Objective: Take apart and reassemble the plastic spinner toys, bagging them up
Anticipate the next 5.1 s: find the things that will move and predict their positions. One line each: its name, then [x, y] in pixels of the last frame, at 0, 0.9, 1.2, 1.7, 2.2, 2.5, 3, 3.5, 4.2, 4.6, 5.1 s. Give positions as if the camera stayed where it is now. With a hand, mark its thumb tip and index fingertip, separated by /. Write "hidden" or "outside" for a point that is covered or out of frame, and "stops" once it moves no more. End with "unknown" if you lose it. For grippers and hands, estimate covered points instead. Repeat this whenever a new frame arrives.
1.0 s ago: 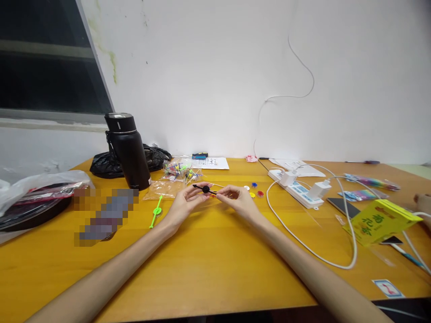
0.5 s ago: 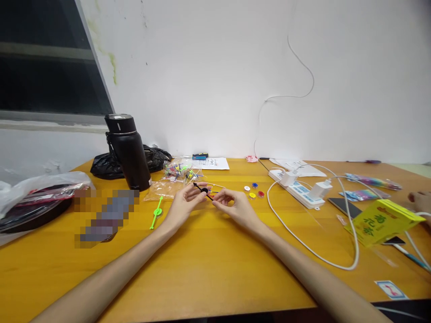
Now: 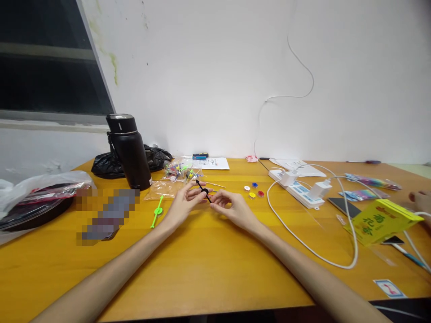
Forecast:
black plastic spinner toy: [205, 191] [148, 212] stops
blue spinner disc: [255, 185] [255, 185] [255, 185] [255, 185] [238, 193] [226, 199] [205, 209] stops
left hand: [207, 193]/[206, 185] [152, 210]/[149, 207] [150, 212]/[146, 211] [184, 194]/[176, 200] [199, 211]/[190, 216] [207, 215]/[199, 218] [207, 210]/[208, 205] stops
right hand: [210, 206]/[210, 204] [207, 219]/[205, 220] [210, 215]/[207, 216] [227, 198]/[223, 198] [255, 186]/[250, 186] [252, 183]/[249, 182] [208, 210]/[204, 207] [227, 193]/[221, 192] [224, 196]/[215, 195] [226, 193]/[222, 193] [229, 192]/[228, 195]

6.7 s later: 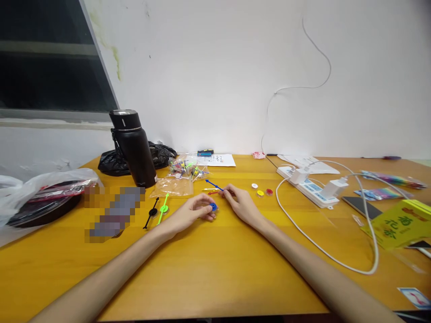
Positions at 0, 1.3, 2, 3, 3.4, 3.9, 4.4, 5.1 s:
blue spinner disc: [213, 207] [208, 194] [206, 193] [187, 179] [138, 235] [136, 226] stops
blue spinner stick: [214, 185] [208, 194] [205, 193] [187, 180] [136, 239] [135, 228] stops
red spinner disc: [269, 191] [269, 191] [269, 191] [269, 191] [269, 191] [269, 191] [249, 194] [221, 199]
left hand: [215, 207]/[214, 205] [209, 197]/[208, 189] [210, 197]/[207, 187] [189, 183]/[188, 180] [142, 240]/[140, 233] [141, 227]/[138, 224] [153, 211]/[150, 206] [222, 205]/[222, 196]
right hand: [224, 192]/[222, 196] [220, 196]/[217, 194] [216, 200]/[214, 199] [210, 217]/[208, 218] [209, 219]/[206, 220] [211, 215]/[209, 216] [268, 183]/[268, 183] [225, 197]/[223, 195]

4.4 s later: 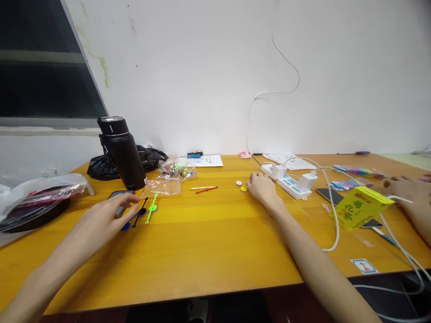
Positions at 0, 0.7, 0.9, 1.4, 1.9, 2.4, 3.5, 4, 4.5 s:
red spinner disc: [233, 191] [207, 196] [199, 197] [198, 197] [196, 193] [199, 193] [197, 191] [195, 193] [195, 194]
red spinner stick: [207, 189] [206, 190] [206, 190] [206, 191] [205, 189] [196, 191] [196, 191] [194, 193] [193, 194]
left hand: [141, 209]/[139, 205] [206, 201]/[206, 193] [201, 199]/[200, 195] [199, 198]/[199, 194] [196, 194]/[197, 190] [198, 194]/[201, 190] [198, 194]/[199, 187] [199, 197]/[198, 185] [197, 197]/[199, 190]
right hand: [250, 180]/[251, 180] [209, 193]/[207, 192] [204, 197]/[199, 194] [214, 193]/[210, 192] [214, 189]/[211, 190] [206, 191]/[206, 189] [206, 193]/[205, 192] [206, 197]/[202, 197] [206, 197]/[201, 197]

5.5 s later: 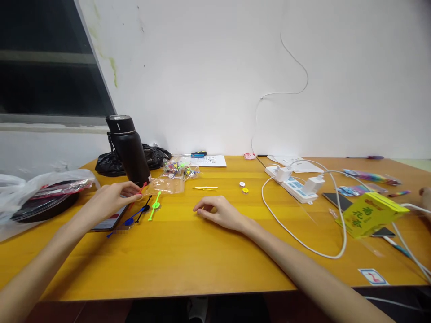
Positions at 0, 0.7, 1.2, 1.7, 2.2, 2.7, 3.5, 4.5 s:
red spinner disc: [141, 190] [138, 205] stops
red spinner stick: [141, 190] [138, 205] stops
white spinner disc: [242, 184] [230, 184] [221, 185] [199, 198] [198, 196] [198, 196] [195, 189] [196, 192]
white spinner stick: [206, 187] [206, 187] [206, 187] [205, 186] [212, 185] [210, 178] [195, 191] [195, 193]
right hand: [199, 212]/[195, 213] [236, 184]/[232, 181] [223, 186]/[219, 184] [213, 190]/[208, 187] [222, 188]/[220, 189] [219, 185]/[219, 186] [204, 198]/[202, 197] [205, 197]/[203, 198]

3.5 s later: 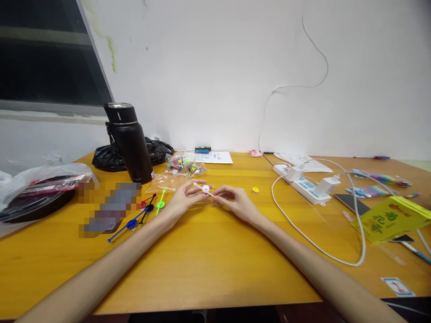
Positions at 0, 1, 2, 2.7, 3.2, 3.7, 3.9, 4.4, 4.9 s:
white spinner disc: [205, 188] [206, 192] [205, 193] [190, 181] [134, 203] [140, 214] [143, 218] stops
white spinner stick: [205, 190] [205, 192] [203, 192] [190, 180] [138, 201] [143, 211] [140, 220] stops
left hand: [209, 195]/[206, 184] [210, 196]/[207, 185] [209, 194]/[209, 187] [194, 181]/[195, 176] [140, 206]/[138, 202] [148, 214]/[143, 215] [145, 214]/[141, 212] [194, 202]/[196, 202] [216, 201]/[216, 194]
right hand: [214, 199]/[211, 197] [215, 198]/[213, 198] [212, 202]/[211, 202] [213, 204]/[210, 204] [213, 204]/[210, 206] [214, 203]/[212, 204] [215, 201]/[213, 202] [252, 189]/[252, 185] [214, 205]/[208, 198]

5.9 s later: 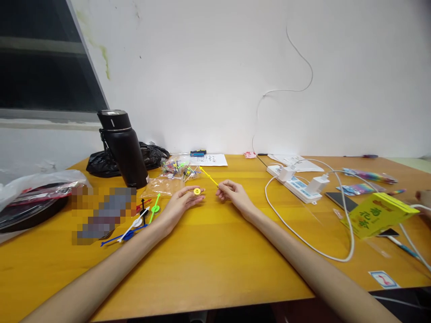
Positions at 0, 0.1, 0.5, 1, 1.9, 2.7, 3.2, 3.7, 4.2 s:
yellow spinner stick: [209, 177] [209, 178] [203, 190] [202, 184] [202, 189] [198, 191] [199, 192] [201, 196] [198, 190]
right hand: [218, 184]/[219, 189] [218, 185]/[218, 190] [216, 190]/[217, 189] [215, 191]/[215, 188] [212, 193]/[213, 191] [210, 197]/[210, 197] [209, 199]/[209, 199] [208, 200]/[208, 200] [205, 204]/[204, 204]

